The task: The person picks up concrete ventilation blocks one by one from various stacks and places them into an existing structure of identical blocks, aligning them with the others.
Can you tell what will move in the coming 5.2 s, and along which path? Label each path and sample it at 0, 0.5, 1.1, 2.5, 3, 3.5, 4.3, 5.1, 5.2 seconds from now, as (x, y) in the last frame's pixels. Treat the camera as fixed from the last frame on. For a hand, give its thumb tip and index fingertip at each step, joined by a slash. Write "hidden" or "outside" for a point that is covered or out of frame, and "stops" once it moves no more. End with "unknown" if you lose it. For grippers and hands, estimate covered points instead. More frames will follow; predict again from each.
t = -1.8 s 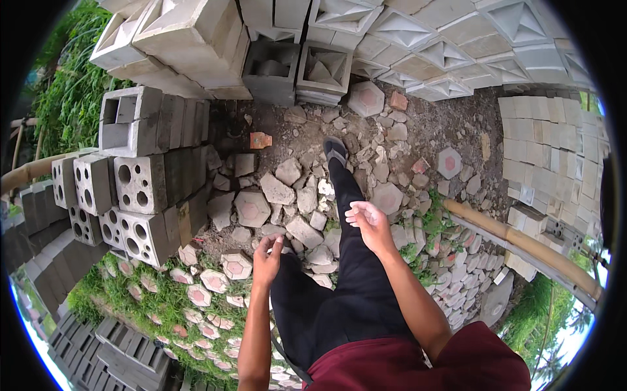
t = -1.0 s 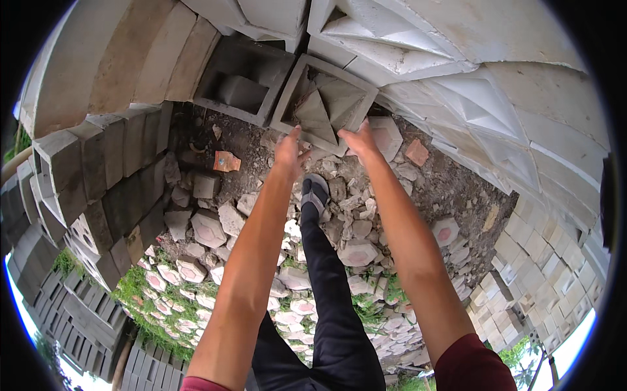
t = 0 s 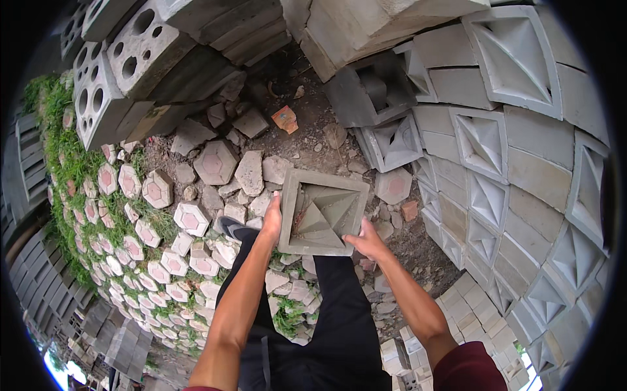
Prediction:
gray concrete ventilation block with star pattern: (323, 213) (164, 259) (125, 376) outside (88, 384) (72, 372) (79, 373) (87, 353) (87, 351)
left hand: (278, 192)/(292, 194) (174, 231)/(183, 215) (151, 351)/(149, 344) (123, 384)/(117, 375) (105, 379)/(102, 372) (88, 370)/(87, 366) (91, 373)/(91, 370) (101, 354)/(99, 351) (101, 352)/(100, 349)
right hand: (346, 234)/(352, 211) (242, 173)/(240, 177) (120, 320)/(135, 313) (81, 359)/(88, 358) (73, 355)/(79, 353) (61, 349)/(67, 349) (68, 353)/(74, 355) (82, 340)/(86, 341) (82, 338)/(86, 339)

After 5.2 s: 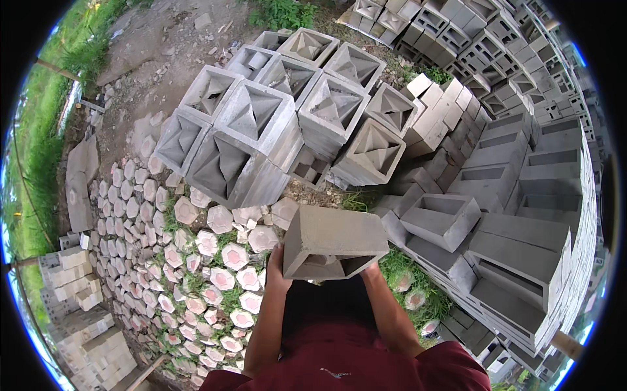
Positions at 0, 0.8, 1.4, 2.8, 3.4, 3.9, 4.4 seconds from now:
gray concrete ventilation block with star pattern: (335, 244) (314, 191) (309, 185) (309, 165) stops
left hand: (276, 246)/(289, 240) (286, 200)/(292, 197) (279, 190)/(285, 186) (290, 174)/(297, 169) (286, 191)/(296, 192) (259, 176)/(277, 174) (237, 271)/(241, 257)
right hand: (371, 235)/(355, 224) (339, 193)/(332, 190) (332, 190)/(328, 188) (331, 176)/(327, 179) (325, 188)/(322, 192) (324, 153)/(315, 158) (281, 185)/(283, 187)

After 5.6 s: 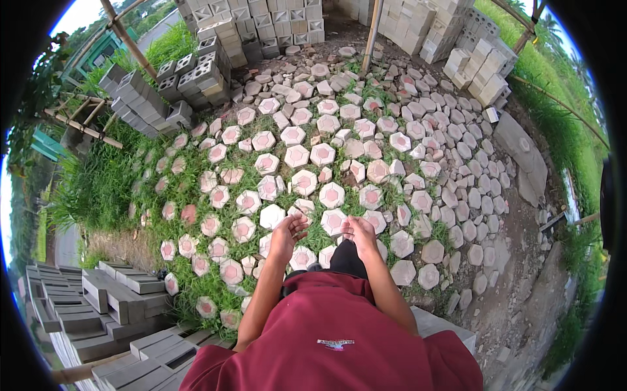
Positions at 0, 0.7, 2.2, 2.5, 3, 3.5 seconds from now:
left hand: (290, 216)/(301, 216) (314, 134)/(321, 134) (259, 36)/(264, 37) (267, 35)/(271, 35) (263, 49)/(267, 50) (260, 38)/(263, 39)
right hand: (351, 218)/(347, 221) (357, 122)/(355, 127) (289, 30)/(290, 33) (285, 29)/(286, 31) (277, 43)/(278, 45) (269, 35)/(271, 36)

